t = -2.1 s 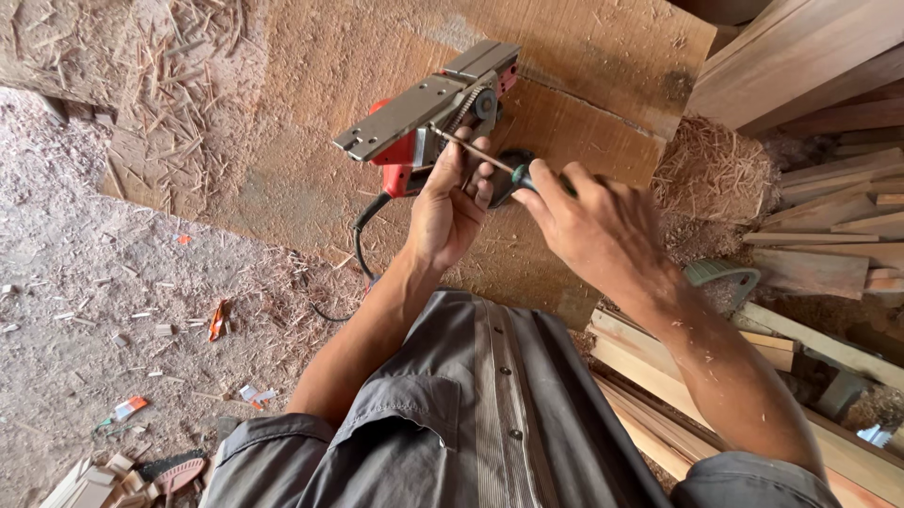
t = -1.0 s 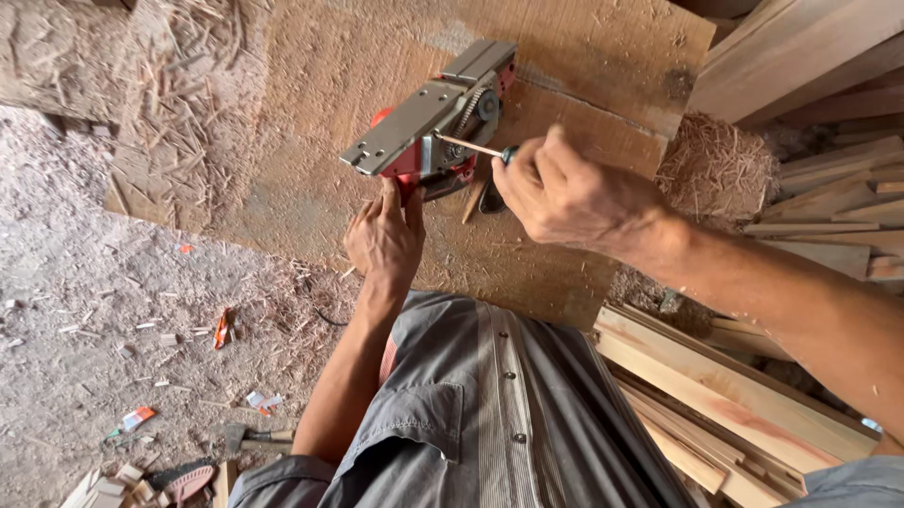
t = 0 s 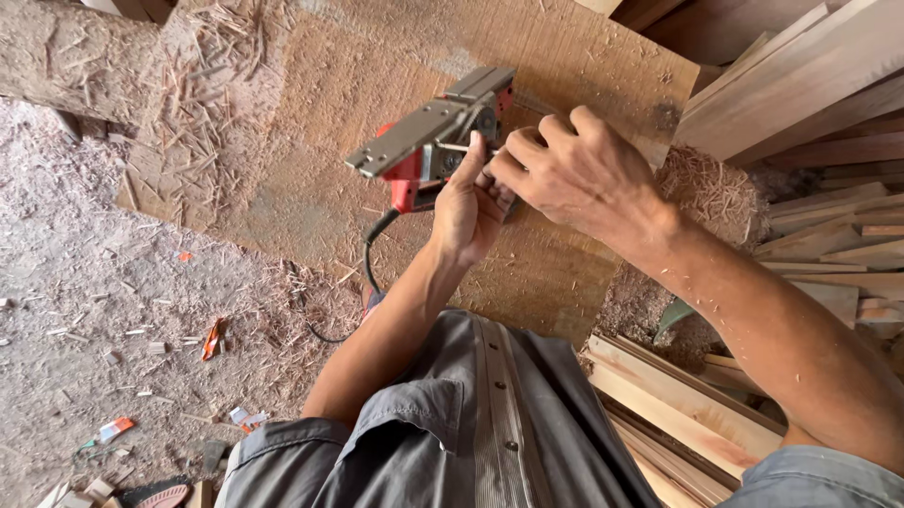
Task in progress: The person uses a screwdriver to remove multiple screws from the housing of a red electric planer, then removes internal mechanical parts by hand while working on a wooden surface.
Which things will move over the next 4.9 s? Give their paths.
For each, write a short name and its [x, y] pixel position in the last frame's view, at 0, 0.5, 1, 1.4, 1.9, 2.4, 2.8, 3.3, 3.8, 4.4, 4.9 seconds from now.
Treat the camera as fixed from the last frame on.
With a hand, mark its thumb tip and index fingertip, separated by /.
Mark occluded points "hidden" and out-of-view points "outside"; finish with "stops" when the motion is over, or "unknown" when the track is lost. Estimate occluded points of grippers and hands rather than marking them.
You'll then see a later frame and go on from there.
green-handled screwdriver: [492, 154] [508, 162] [507, 156] [512, 155] [520, 165] [588, 210] [592, 242] [585, 228] [551, 246] [576, 249] [551, 182]
left hand: [469, 141]/[489, 156] [470, 143]/[491, 145] [462, 148]/[485, 146] [462, 139]/[486, 142] [463, 154]/[481, 150] [485, 181]/[509, 180] [485, 209]/[512, 215] [467, 222]/[463, 219] [431, 186]/[427, 183] [533, 278]/[542, 284] [597, 468]/[541, 482]
right hand: [510, 164]/[530, 141] [519, 159]/[535, 133] [534, 165]/[569, 164] [530, 165]/[564, 144] [536, 178]/[561, 156] [597, 227]/[617, 217] [602, 257]/[623, 255] [600, 248]/[614, 253] [561, 264]/[579, 266] [581, 267]/[591, 260] [553, 196]/[565, 197]

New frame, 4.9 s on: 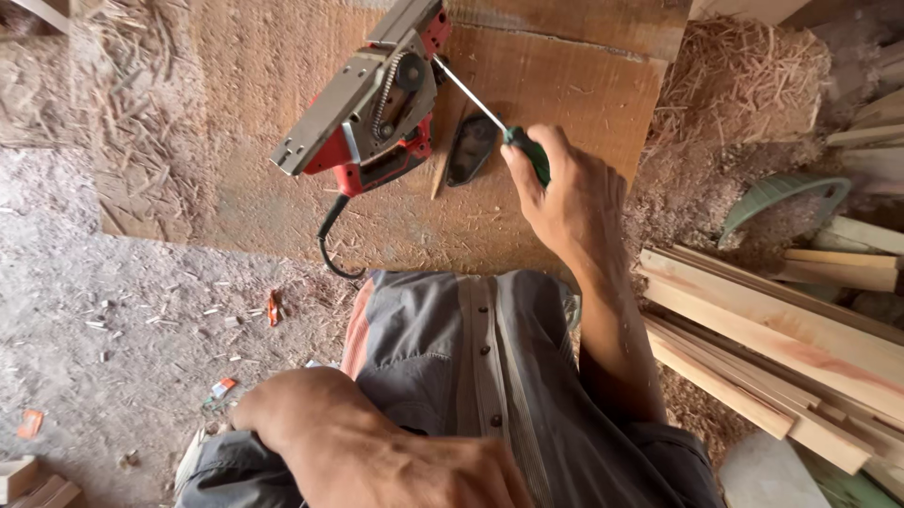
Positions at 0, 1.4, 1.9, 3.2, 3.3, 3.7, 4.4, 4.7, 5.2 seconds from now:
red electric planer: [367, 104] [367, 104] [361, 97] [369, 93] [364, 94] [362, 92] [360, 91] [357, 87] [355, 76]
green-handled screwdriver: [503, 130] [481, 72] [462, 48] [442, 47] [455, 48] [460, 57] [483, 50] [500, 41] [507, 120]
left hand: outside [365, 204]/[310, 185] [355, 182]/[346, 190] [363, 174]/[348, 172] [362, 175]/[342, 173] [361, 176]/[342, 175] [361, 177]/[339, 176] [355, 176]/[336, 177] [349, 172]/[335, 177]
right hand: [507, 149]/[529, 142] [497, 82]/[514, 86] [534, 35]/outside [465, 55]/outside [474, 55]/[531, 3] [511, 15]/outside [482, 59]/outside [547, 42]/[541, 1] [508, 143]/[544, 126]

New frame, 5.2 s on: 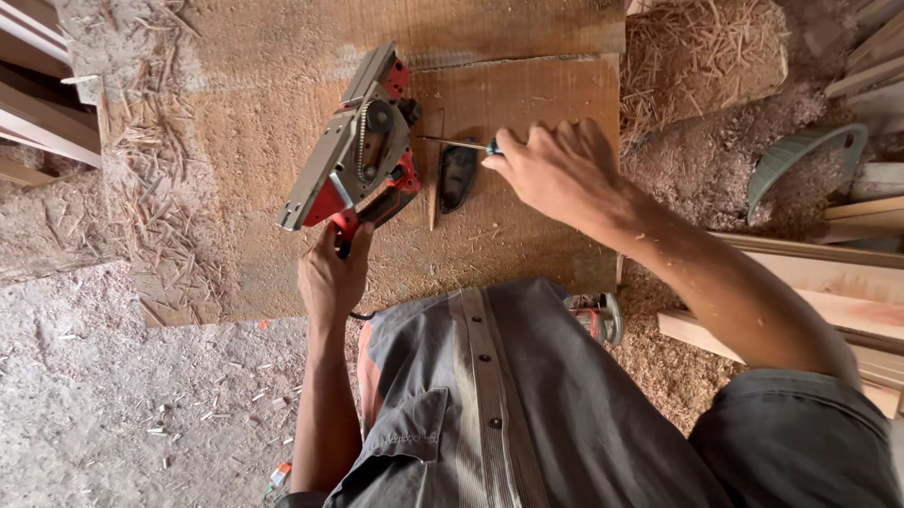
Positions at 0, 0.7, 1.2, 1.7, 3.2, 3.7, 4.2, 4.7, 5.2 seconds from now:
green-handled screwdriver: [484, 147] [450, 140] [438, 128] [413, 129] [435, 129] [423, 130] [447, 130] [431, 140] [386, 146]
right hand: [490, 164]/[518, 144] [473, 148]/[476, 112] [468, 124]/[462, 99] [454, 115]/[461, 84] [454, 130]/[497, 118] [450, 137]/[502, 127] [470, 126]/[497, 118] [462, 147]/[456, 110] [416, 142]/[417, 125]

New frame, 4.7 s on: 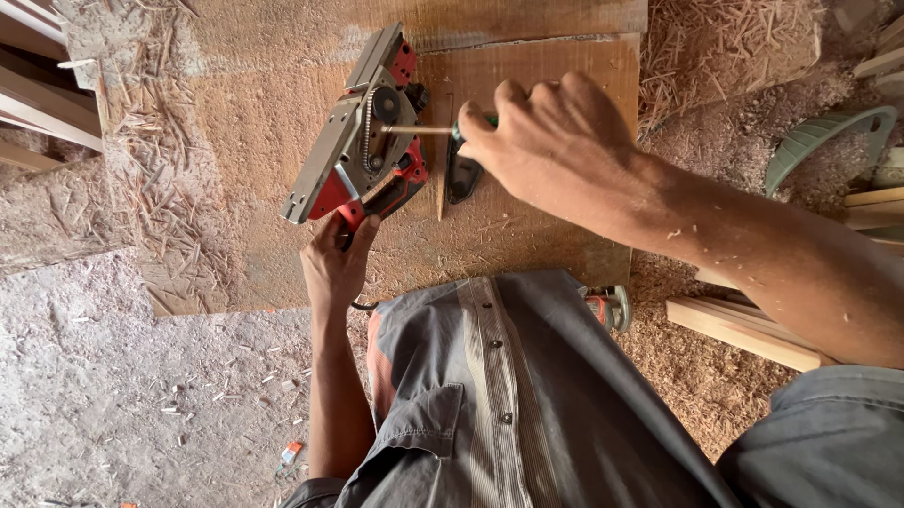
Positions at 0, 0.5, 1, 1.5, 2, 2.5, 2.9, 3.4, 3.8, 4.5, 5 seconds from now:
red electric planer: [360, 138] [360, 140] [364, 142] [361, 141] [369, 145] [366, 144] [368, 147] [372, 149] [380, 139] [325, 134] [353, 144]
green-handled screwdriver: [453, 131] [406, 138] [480, 50] [399, 70] [485, 104] [435, 112] [498, 151] [538, 190] [528, 187] [518, 198] [493, 207]
left hand: [372, 220]/[360, 222] [372, 220]/[359, 228] [374, 223]/[363, 233] [375, 224]/[363, 232] [384, 225]/[371, 229] [384, 221]/[369, 227] [384, 225]/[370, 224] [391, 223]/[368, 248] [428, 194]/[418, 168] [320, 132]/[289, 111] [349, 149]/[314, 134]
right hand: [485, 140]/[481, 99] [437, 134]/[439, 116] [469, 80]/[489, 87] [407, 92]/[414, 91] [474, 129]/[490, 148] [431, 122]/[441, 129] [489, 173]/[493, 174] [522, 214]/[520, 203] [513, 209]/[511, 191] [507, 222]/[503, 204] [489, 236]/[484, 204]

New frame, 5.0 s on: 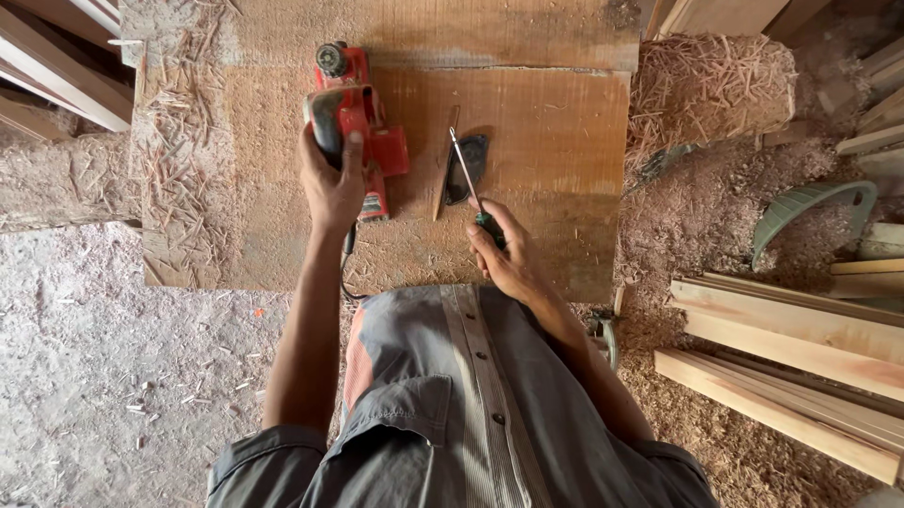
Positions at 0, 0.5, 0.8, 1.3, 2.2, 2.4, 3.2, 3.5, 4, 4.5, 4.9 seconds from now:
green-handled screwdriver: [477, 206] [470, 273] [482, 231] [464, 230] [477, 288] [471, 280] [434, 162] [436, 166] [432, 171] [424, 167] [446, 168]
left hand: [349, 135]/[318, 118] [258, 171]/[284, 172] [391, 215]/[410, 203] [418, 238]/[436, 223] [457, 269]/[461, 278] [451, 268]/[456, 263] [344, 185]/[342, 172] stops
right hand: [471, 232]/[470, 203] [465, 272]/[454, 274] [468, 235]/[464, 219] [464, 239]/[465, 222] [466, 301]/[467, 250] [458, 291]/[462, 246] [419, 175]/[422, 173] [418, 181]/[421, 176] [413, 177]/[420, 176] [415, 183]/[419, 181] [458, 167]/[445, 157]

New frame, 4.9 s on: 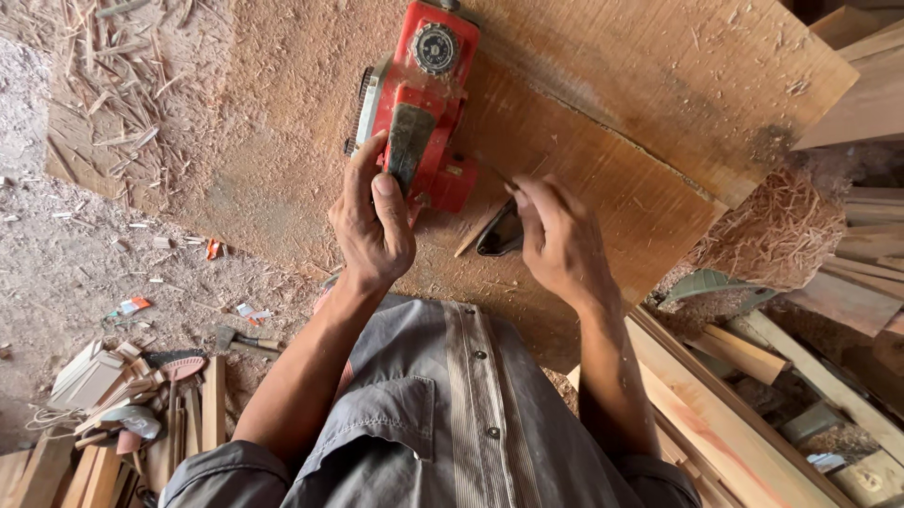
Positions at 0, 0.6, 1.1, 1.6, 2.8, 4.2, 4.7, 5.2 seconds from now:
red electric planer: [415, 111] [416, 116] [414, 117] [412, 114] [405, 123] stops
green-handled screwdriver: [511, 188] [582, 266] [581, 269] [577, 269] [588, 258] [597, 212] [590, 212] [603, 191]
right hand: [527, 197]/[517, 173] [516, 227]/[486, 180] [507, 228]/[475, 173] [504, 226]/[467, 168] [506, 215]/[461, 170] [512, 186]/[455, 158] [509, 186]/[449, 163] [514, 171]/[449, 155]

